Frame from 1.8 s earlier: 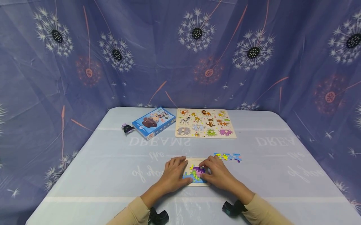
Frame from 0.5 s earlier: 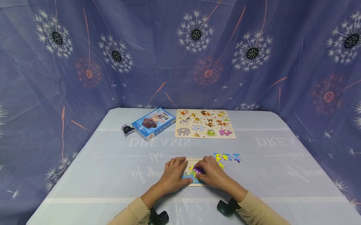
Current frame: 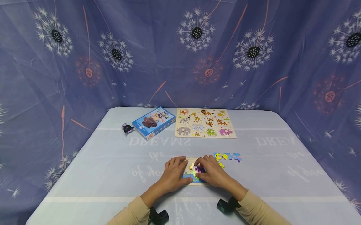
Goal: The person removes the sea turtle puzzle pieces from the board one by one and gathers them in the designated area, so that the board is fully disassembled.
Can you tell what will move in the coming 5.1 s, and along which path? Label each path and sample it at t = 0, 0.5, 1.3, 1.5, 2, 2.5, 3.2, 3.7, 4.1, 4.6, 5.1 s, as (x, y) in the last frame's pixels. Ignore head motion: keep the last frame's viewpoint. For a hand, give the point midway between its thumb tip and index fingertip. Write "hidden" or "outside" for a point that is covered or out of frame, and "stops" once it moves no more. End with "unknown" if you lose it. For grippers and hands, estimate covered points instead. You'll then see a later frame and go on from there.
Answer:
yellow, green and purple puzzle piece: (195, 170) (195, 170) (213, 165) (222, 164) (230, 166) (229, 166) (229, 166) hidden hidden hidden hidden
left hand: (191, 171) (191, 171) (191, 171) (191, 171) (191, 171) (191, 172) (191, 171) (194, 170) (199, 171) (199, 171) unknown
right hand: (196, 172) (197, 172) (215, 167) (225, 167) (233, 168) (234, 168) (232, 168) (217, 172) (209, 172) (205, 172) (205, 173)

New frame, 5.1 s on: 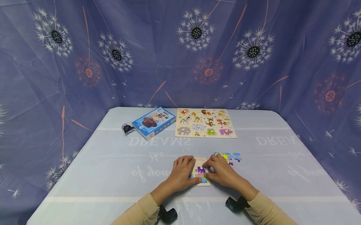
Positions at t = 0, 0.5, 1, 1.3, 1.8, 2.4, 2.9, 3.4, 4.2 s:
purple puzzle piece: (201, 171) (201, 170) (200, 169) (200, 169) (216, 166) (240, 166) (240, 166) (239, 166) hidden
right hand: (205, 173) (205, 173) (204, 171) (205, 171) (221, 168) (244, 168) (245, 168) (244, 168) (218, 171)

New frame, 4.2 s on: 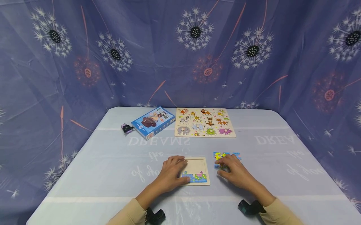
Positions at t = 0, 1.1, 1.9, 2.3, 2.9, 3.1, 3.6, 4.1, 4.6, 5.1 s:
blue corner puzzle piece: (186, 176) (186, 178) (186, 178) (186, 178) (186, 178) (186, 178) (185, 177) (185, 177) (195, 176) (216, 175)
left hand: (189, 173) (183, 178) stops
right hand: (218, 171) (188, 182) (188, 182) (188, 182) (188, 180) (188, 180) (188, 179) (188, 178) (199, 178) (220, 178)

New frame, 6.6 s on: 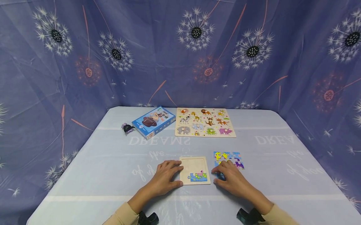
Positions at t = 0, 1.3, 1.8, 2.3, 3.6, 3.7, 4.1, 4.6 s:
right hand: (215, 179) (197, 180) (196, 180) (196, 181) (195, 179) stops

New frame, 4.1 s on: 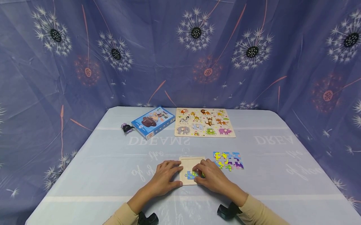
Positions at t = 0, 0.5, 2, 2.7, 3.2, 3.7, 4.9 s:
blue and green edge puzzle piece: (191, 176) (191, 176) (231, 177) stops
right hand: (195, 178) (195, 178) (234, 179) (236, 179) (236, 179) (227, 177) (204, 177)

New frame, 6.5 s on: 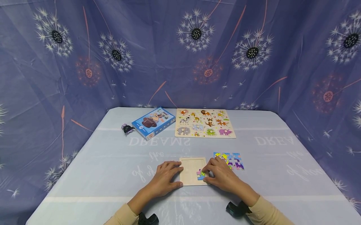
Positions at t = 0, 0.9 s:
pink, green and blue corner puzzle piece: (201, 176) (236, 172)
right hand: (204, 179) (235, 175)

